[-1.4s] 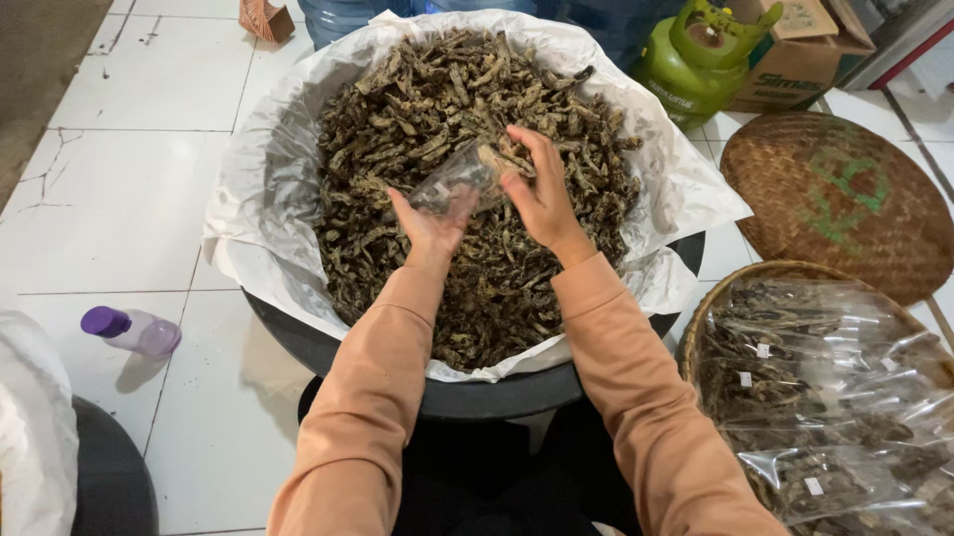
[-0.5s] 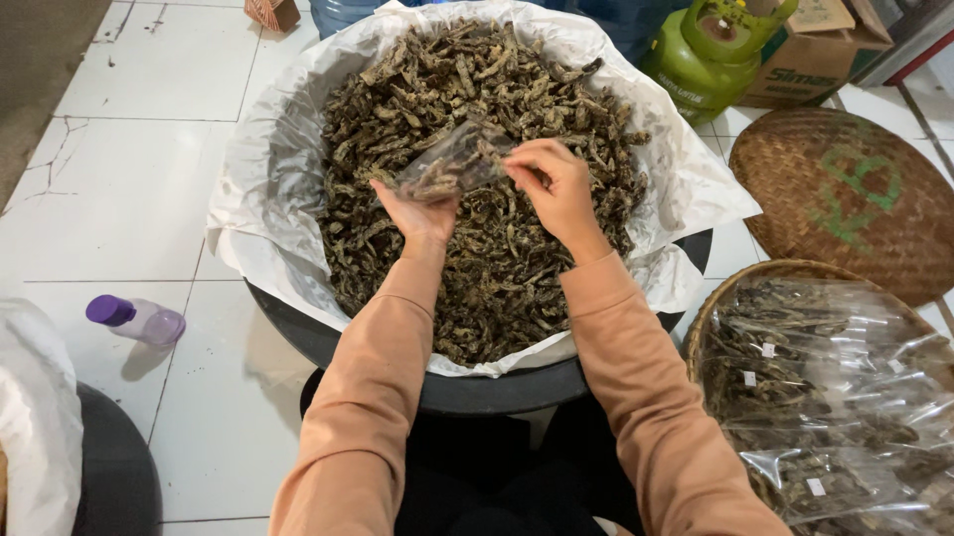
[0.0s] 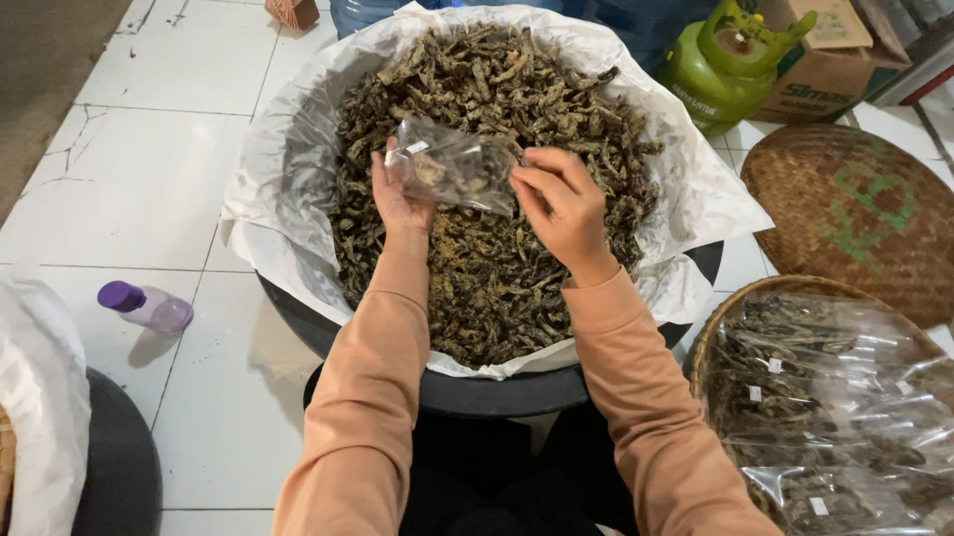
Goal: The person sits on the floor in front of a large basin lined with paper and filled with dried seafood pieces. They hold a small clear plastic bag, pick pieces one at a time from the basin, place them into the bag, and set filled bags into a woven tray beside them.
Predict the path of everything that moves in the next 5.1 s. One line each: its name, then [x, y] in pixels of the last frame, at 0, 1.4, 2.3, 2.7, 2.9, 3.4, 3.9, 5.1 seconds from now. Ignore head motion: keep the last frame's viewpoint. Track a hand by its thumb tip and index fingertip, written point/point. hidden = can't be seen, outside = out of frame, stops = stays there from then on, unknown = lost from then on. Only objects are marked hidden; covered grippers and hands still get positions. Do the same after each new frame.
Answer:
small clear plastic bag: [455, 164] [435, 161] [441, 171] [477, 160] [484, 158] [426, 166] stops
left hand: [373, 150]/[396, 132] [405, 144]/[418, 143] [410, 160]/[423, 156] [463, 162]/[473, 158] [472, 157]/[485, 152] [398, 155]/[411, 148] [374, 160]/[399, 141] [376, 162]/[403, 145]
right hand: [517, 179]/[519, 172] [583, 205]/[642, 192] [519, 201]/[527, 169] [514, 170]/[525, 163] [507, 172]/[507, 150] [511, 235]/[528, 211] [516, 193]/[530, 165] [495, 224]/[488, 210]

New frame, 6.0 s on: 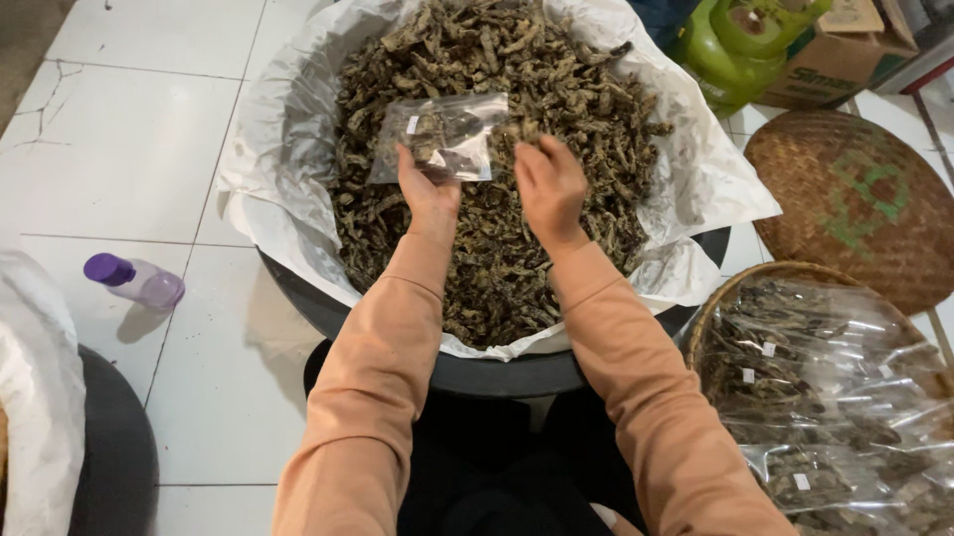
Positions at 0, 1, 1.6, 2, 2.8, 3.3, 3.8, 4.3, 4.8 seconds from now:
small clear plastic bag: [440, 138] [472, 127] [455, 132] [412, 136] [422, 134] [461, 131] [454, 139] [456, 139] [470, 126]
bunch of dried seafood pieces: [523, 137] [504, 128] hidden hidden hidden hidden hidden hidden hidden
bunch of dried seafood pieces: hidden hidden hidden hidden [521, 147] [550, 122] [512, 128] hidden hidden
left hand: [392, 134]/[415, 121] [437, 127]/[457, 116] [417, 131]/[445, 120] [370, 131]/[391, 123] [373, 142]/[397, 122] [430, 131]/[455, 124] [410, 150]/[439, 136] [419, 147]/[448, 131] [436, 128]/[470, 118]
right hand: [515, 149]/[522, 143] [526, 149]/[517, 137] [503, 161]/[504, 138] [516, 182]/[507, 139] [504, 157]/[508, 129] [529, 125]/[555, 106] [515, 152]/[516, 112] [514, 143]/[504, 105] [511, 126]/[521, 126]

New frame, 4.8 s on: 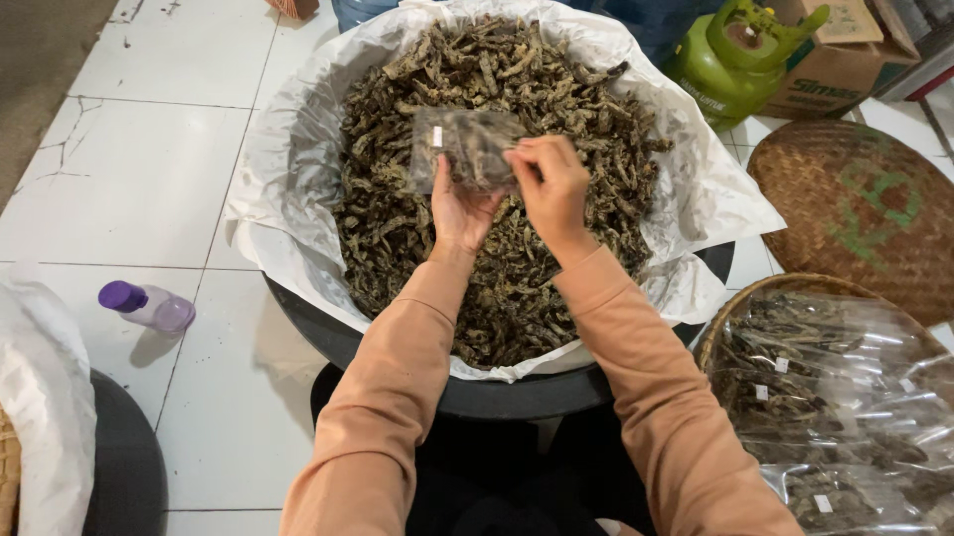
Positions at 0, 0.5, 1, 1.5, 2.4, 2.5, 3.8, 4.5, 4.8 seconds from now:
small clear plastic bag: [470, 150] [445, 144] [448, 154] [582, 169] [833, 511] [834, 472] stops
small clear plastic bag: hidden hidden hidden hidden hidden hidden [159, 287] [460, 133] [440, 125]
left hand: [438, 151]/[471, 140] [424, 145]/[436, 135] [414, 147]/[439, 137] [548, 158]/[576, 153] [780, 529]/outside [723, 504]/[733, 502] [176, 298]/[165, 292] [479, 160]/[463, 145] [439, 148]/[450, 145]
right hand: [510, 148]/[520, 148] [511, 189]/[484, 167] [492, 182]/[494, 167] [639, 191]/[647, 193] [844, 499]/[801, 453] [860, 479]/[819, 437] [509, 175]/[504, 168] [535, 160]/[531, 146] [507, 178]/[502, 169]

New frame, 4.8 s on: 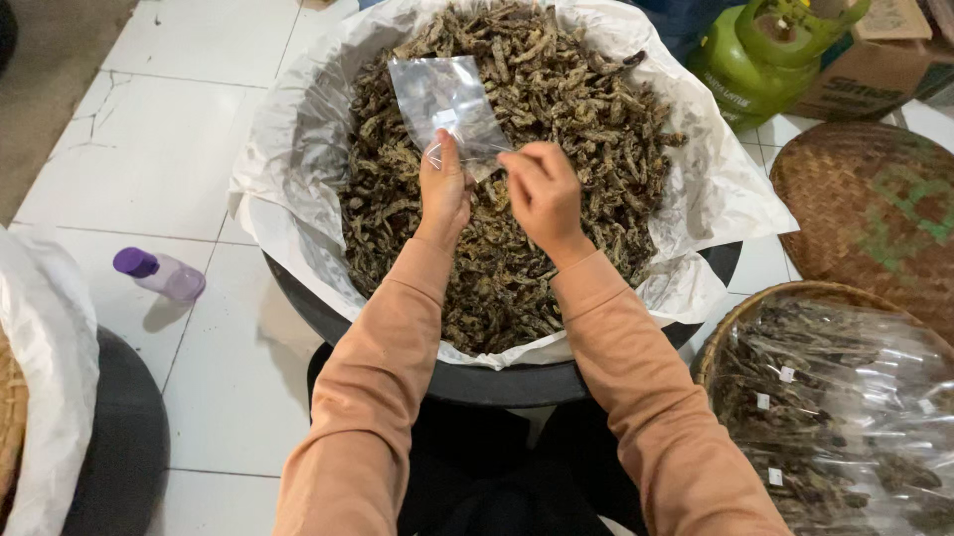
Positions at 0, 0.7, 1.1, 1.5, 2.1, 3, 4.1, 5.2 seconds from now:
small clear plastic bag: [446, 109] [489, 87] [488, 104] [447, 137] [418, 146] [467, 161] [470, 173] [479, 150]
bunch of dried seafood pieces: hidden hidden hidden hidden hidden [600, 167] [543, 143] [537, 122]
left hand: [446, 133]/[458, 131] [509, 160]/[530, 164] [515, 177]/[516, 138] [463, 146]/[466, 108] [366, 129]/[369, 143] [406, 138]/[442, 149] [391, 174]/[444, 173] [400, 170]/[438, 152]
right hand: [509, 165]/[503, 155] [521, 163]/[499, 124] [486, 179]/[463, 140] [458, 184]/[447, 152] [534, 162]/[592, 115] [599, 173]/[597, 144] [543, 151]/[556, 124] [524, 151]/[553, 126]

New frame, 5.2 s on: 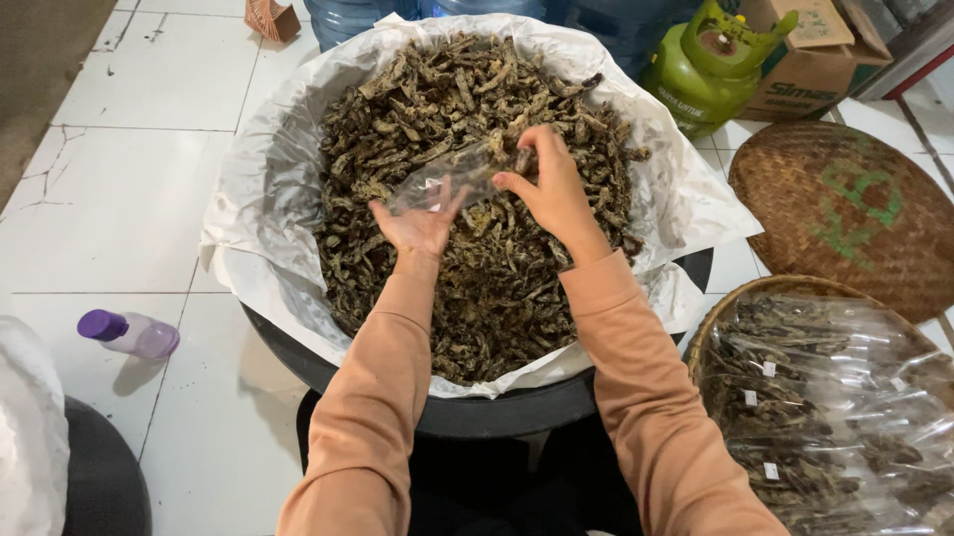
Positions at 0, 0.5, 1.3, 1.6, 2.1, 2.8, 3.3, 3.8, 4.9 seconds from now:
small clear plastic bag: [452, 179] [450, 182] [461, 170] [452, 172] [468, 170] [466, 169] [440, 184] [448, 196] [435, 168]
bunch of dried seafood pieces: [507, 149] [488, 178] [502, 160] [489, 152] hidden hidden hidden hidden hidden
left hand: [375, 203]/[411, 182] [413, 183]/[429, 159] [431, 184]/[450, 155] [418, 183]/[435, 153] [439, 179]/[457, 153] [448, 178]/[477, 163] [336, 171]/[353, 140] [359, 174]/[397, 149] [347, 180]/[395, 172]
right hand: [497, 177]/[522, 151] [505, 181]/[493, 162] [517, 158]/[529, 146] [518, 172]/[514, 146] [519, 151]/[523, 141] [511, 168]/[497, 151] [477, 233]/[455, 173] [460, 230]/[427, 198] [500, 243]/[506, 215]

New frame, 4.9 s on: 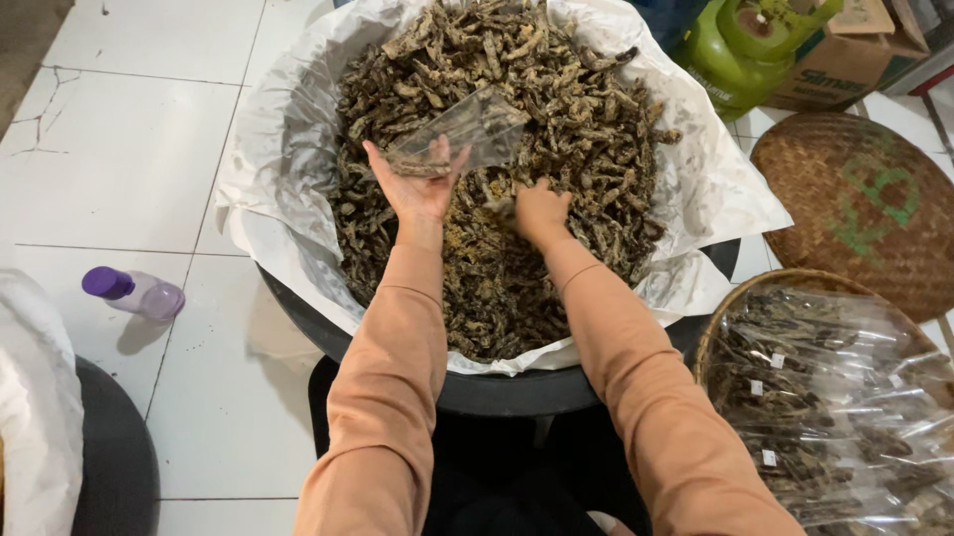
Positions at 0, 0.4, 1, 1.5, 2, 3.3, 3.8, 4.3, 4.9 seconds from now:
small clear plastic bag: [455, 137] [459, 140] [484, 157] [475, 154] [492, 167] [463, 139] [478, 155] [486, 167] [480, 153]
bunch of dried seafood pieces: [514, 201] [537, 209] [561, 118] [545, 142] [534, 166] hidden hidden hidden hidden
bunch of dried seafood pieces: hidden hidden hidden hidden hidden [589, 180] [617, 120] [540, 153] hidden
left hand: [365, 145]/[412, 139] [373, 144]/[415, 139] [398, 160]/[449, 158] [378, 179]/[437, 151] [402, 162]/[453, 159] [367, 170]/[418, 143] [386, 165]/[437, 147] [400, 172]/[452, 162] [391, 187]/[442, 156]
right hand: [515, 220]/[523, 192] [538, 219]/[527, 206] [576, 124]/[580, 102] [528, 148]/[532, 126] [544, 156]/[545, 135] [572, 195]/[589, 172] [605, 127]/[615, 107] [537, 167]/[539, 141] [553, 127]/[543, 119]

